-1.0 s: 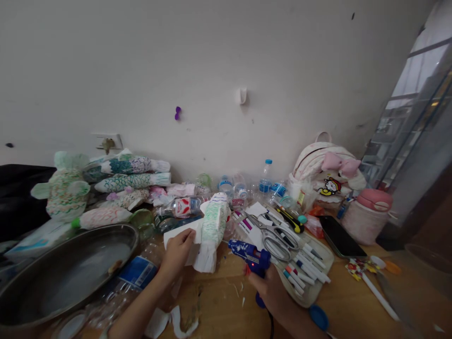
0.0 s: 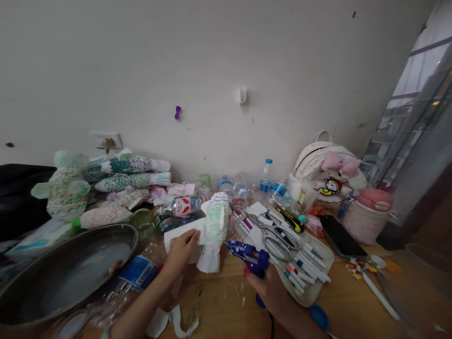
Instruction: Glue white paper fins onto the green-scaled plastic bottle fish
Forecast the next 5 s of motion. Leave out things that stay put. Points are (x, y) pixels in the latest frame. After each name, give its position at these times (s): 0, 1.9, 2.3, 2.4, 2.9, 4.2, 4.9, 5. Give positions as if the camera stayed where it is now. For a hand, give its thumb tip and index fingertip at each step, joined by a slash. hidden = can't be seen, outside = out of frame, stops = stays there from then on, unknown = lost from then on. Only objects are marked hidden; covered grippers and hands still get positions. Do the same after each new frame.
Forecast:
blue hot glue gun: (251, 257) (242, 255) (242, 257) (240, 259) (241, 261) (246, 258) (241, 253) (241, 252)
left hand: (199, 232)/(199, 241) (209, 237)/(209, 248) (208, 237)/(210, 247) (209, 237)/(209, 247) (210, 237)/(210, 248) (208, 238)/(207, 251) (212, 241)/(209, 255) (212, 240)/(209, 256)
right hand: (248, 270)/(244, 269) (239, 268)/(235, 262) (240, 274)/(237, 268) (239, 276)/(236, 266) (242, 277)/(237, 269) (245, 269)/(242, 262) unknown

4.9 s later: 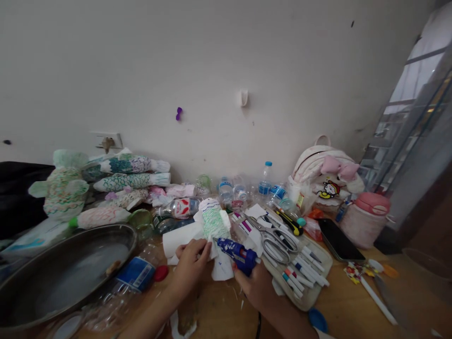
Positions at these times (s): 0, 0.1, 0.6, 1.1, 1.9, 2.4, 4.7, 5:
green-scaled bottle fish with white paper fins: (215, 233) (216, 232) (215, 233) (215, 233) (216, 234) (217, 235) hidden (219, 247)
blue hot glue gun: (240, 255) (240, 255) (240, 254) (236, 255) (245, 261) (247, 260) (259, 249) (259, 249)

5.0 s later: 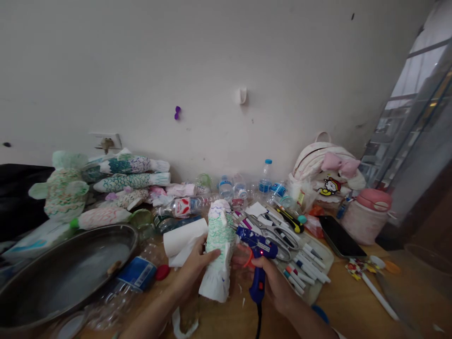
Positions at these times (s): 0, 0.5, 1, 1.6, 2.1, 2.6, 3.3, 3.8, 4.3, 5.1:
green-scaled bottle fish with white paper fins: (220, 246) (218, 244) (205, 232) (207, 231) (209, 231) (209, 231) (209, 231) stops
blue hot glue gun: (259, 248) (257, 250) (258, 255) (247, 263) (250, 263) (250, 264) (249, 265) (246, 268) (244, 271) (241, 272)
left hand: (219, 248)/(217, 232) (218, 247)/(211, 232) (210, 240)/(194, 228) stops
right hand: (251, 259)/(238, 248) (249, 264)/(236, 252) (249, 271)/(243, 268) (247, 280)/(243, 265) (248, 278)/(248, 265) unknown

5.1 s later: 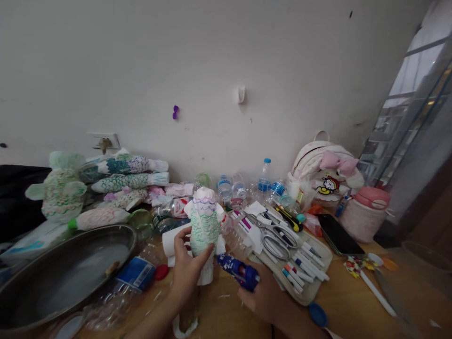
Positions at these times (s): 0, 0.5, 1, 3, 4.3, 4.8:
green-scaled bottle fish with white paper fins: (204, 231) (205, 231) (206, 231) (209, 231) (215, 248) (217, 255)
blue hot glue gun: (240, 271) (242, 269) (244, 267) (256, 256) (258, 255) (255, 257)
left hand: (210, 241)/(193, 229) (211, 242)/(193, 230) (211, 243)/(194, 229) (213, 247)/(197, 231) (208, 236)/(211, 233) (213, 239)/(215, 234)
right hand: (242, 290)/(235, 274) (243, 287)/(240, 274) (245, 285)/(239, 269) (250, 265)/(247, 266) (248, 269)/(248, 269) (245, 271)/(245, 272)

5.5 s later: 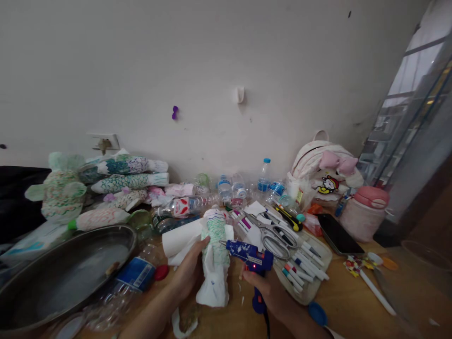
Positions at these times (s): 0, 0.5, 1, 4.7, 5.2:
green-scaled bottle fish with white paper fins: (215, 253) (213, 253) (213, 251) (205, 234) (207, 234)
blue hot glue gun: (254, 257) (252, 260) hidden (261, 248) (264, 244)
left hand: (213, 238)/(219, 238) (212, 239)/(216, 235) (208, 238)/(214, 227) (198, 234)/(200, 222) (199, 236)/(202, 225)

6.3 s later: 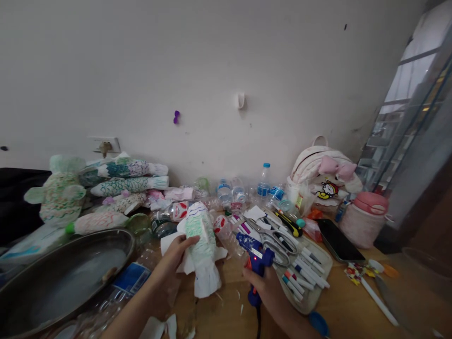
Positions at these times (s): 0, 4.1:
green-scaled bottle fish with white paper fins: (202, 245) (216, 244)
blue hot glue gun: (257, 254) (257, 290)
left hand: (200, 237)/(199, 236) (155, 321)/(155, 327)

